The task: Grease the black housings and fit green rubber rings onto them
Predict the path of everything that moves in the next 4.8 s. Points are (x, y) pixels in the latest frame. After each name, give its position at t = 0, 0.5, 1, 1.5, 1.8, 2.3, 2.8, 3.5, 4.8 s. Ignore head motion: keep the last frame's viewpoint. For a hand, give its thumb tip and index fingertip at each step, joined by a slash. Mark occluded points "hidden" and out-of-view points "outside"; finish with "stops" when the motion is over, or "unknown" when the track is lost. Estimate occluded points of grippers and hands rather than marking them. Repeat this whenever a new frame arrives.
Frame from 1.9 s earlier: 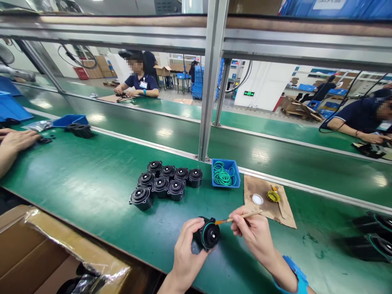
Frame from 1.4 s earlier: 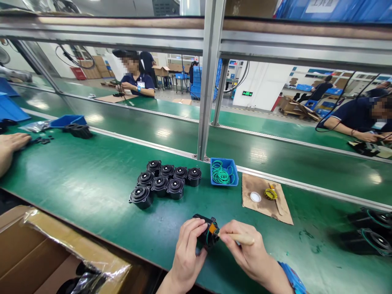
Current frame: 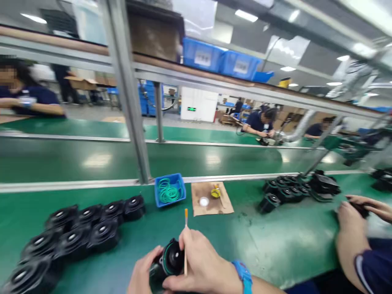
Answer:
wooden-handled brush: (186, 242) (262, 174) (217, 180) (172, 186) (178, 224) (175, 242) (178, 257) (182, 236) (178, 253)
black round housing: (168, 265) (250, 185) stops
black round housing: (134, 207) (134, 207) (137, 208) (155, 255) stops
green rubber ring: hidden hidden hidden hidden (154, 229) (154, 256) (156, 252) stops
right hand: outside/(182, 251) (247, 175)/(252, 180) unknown

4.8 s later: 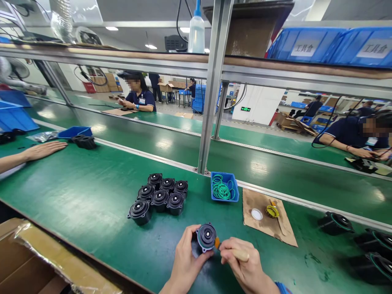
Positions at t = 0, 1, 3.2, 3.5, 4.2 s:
wooden-handled brush: (233, 252) (239, 230) (327, 209) (324, 203) (222, 183)
black round housing: (206, 238) (209, 249) (323, 221) (322, 218) (319, 220)
black round housing: (175, 203) (175, 203) (175, 203) (175, 203) (188, 230)
green rubber ring: (207, 237) (213, 249) hidden hidden hidden
left hand: (208, 247)/(202, 231) (201, 253)/(206, 242) unknown
right hand: (225, 251)/(222, 264) (236, 221)/(231, 251) (316, 224)/(320, 217) (311, 206)/(322, 211) (222, 189)/(219, 190)

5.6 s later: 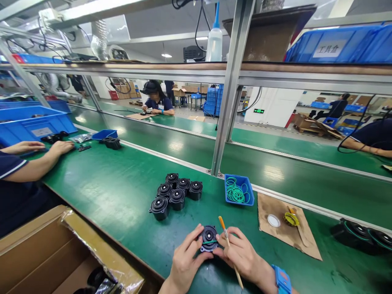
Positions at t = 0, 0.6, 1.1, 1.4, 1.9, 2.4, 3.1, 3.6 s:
wooden-handled brush: (230, 252) (249, 224) (236, 233) (233, 228) (233, 226) (236, 223) (234, 263) (240, 235)
black round housing: (209, 238) (208, 238) (208, 239) (208, 239) (209, 239) (209, 244) (210, 245) (211, 247)
green rubber ring: (209, 239) (209, 237) (209, 238) (209, 238) (209, 238) (211, 243) (214, 247) (215, 250)
left hand: (208, 250)/(204, 245) (209, 247)/(202, 228) (212, 251)/(204, 229) (212, 251)/(204, 229) (213, 250)/(206, 229) (211, 247)/(205, 233) (203, 252)/(211, 241) (201, 250)/(211, 241)
right hand: (219, 252)/(220, 258) (248, 225)/(237, 228) (236, 224)/(231, 237) (231, 220)/(229, 233) (229, 219)/(228, 235) (231, 220)/(226, 235) (227, 262)/(221, 268) (235, 231)/(231, 244)

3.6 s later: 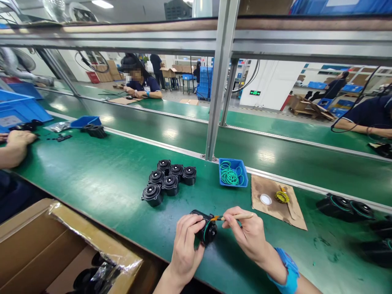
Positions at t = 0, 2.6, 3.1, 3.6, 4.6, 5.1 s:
wooden-handled brush: (233, 217) (347, 185) (221, 179) (208, 192) (222, 213) (220, 214)
black round housing: (205, 229) (317, 196) (319, 200) stops
black round housing: (189, 175) (189, 175) (189, 175) (196, 201) (202, 220) (202, 220)
green rubber ring: hidden hidden hidden hidden (204, 206) (202, 221)
left hand: (195, 232)/(204, 224) (209, 225)/(206, 209) (171, 191)/(166, 177) (189, 212)/(186, 191) (201, 229)/(194, 205) (206, 232)/(201, 209)
right hand: (227, 213)/(224, 225) (319, 192)/(322, 193) (210, 188)/(209, 179) (203, 209)/(202, 196) (214, 214)/(212, 221) (208, 232)/(209, 220)

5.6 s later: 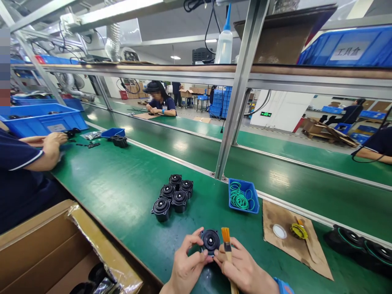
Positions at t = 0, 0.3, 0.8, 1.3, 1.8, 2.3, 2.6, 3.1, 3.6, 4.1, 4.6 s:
wooden-handled brush: (230, 260) (241, 245) (241, 240) (236, 237) (236, 232) (237, 230) (234, 234) (225, 248) (221, 232) (201, 261) (213, 258)
black round housing: (210, 243) (209, 244) (207, 244) (208, 244) (208, 244) (208, 248) (207, 248) (203, 244) (199, 245) (195, 246) (196, 249)
green rubber ring: (210, 243) (209, 243) (208, 243) (209, 243) (208, 244) (209, 249) (210, 250) (208, 246) (203, 246) stops
left hand: (204, 250)/(205, 262) (209, 252)/(203, 244) (213, 258)/(206, 236) (216, 258)/(205, 236) (215, 258)/(205, 236) (212, 255)/(203, 238) (203, 250)/(204, 242) (199, 251)/(203, 242) (195, 248)/(198, 238) (193, 248)/(194, 235) (198, 252)/(196, 238)
right hand: (222, 262)/(217, 270) (230, 251)/(225, 249) (235, 233)/(235, 241) (227, 232)/(232, 243) (227, 228)/(230, 244) (230, 224)/(232, 240) (225, 229)/(227, 249) (217, 246)/(220, 259) (213, 230)/(218, 248) (202, 275)/(210, 282) (203, 260)/(206, 264)

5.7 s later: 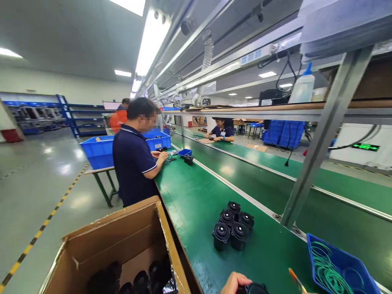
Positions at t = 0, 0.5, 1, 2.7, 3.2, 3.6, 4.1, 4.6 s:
wooden-handled brush: hidden hidden outside hidden hidden outside (353, 282) outside
black round housing: (239, 235) (239, 235) (239, 235) (239, 235) (239, 235) (239, 235) (242, 229) outside

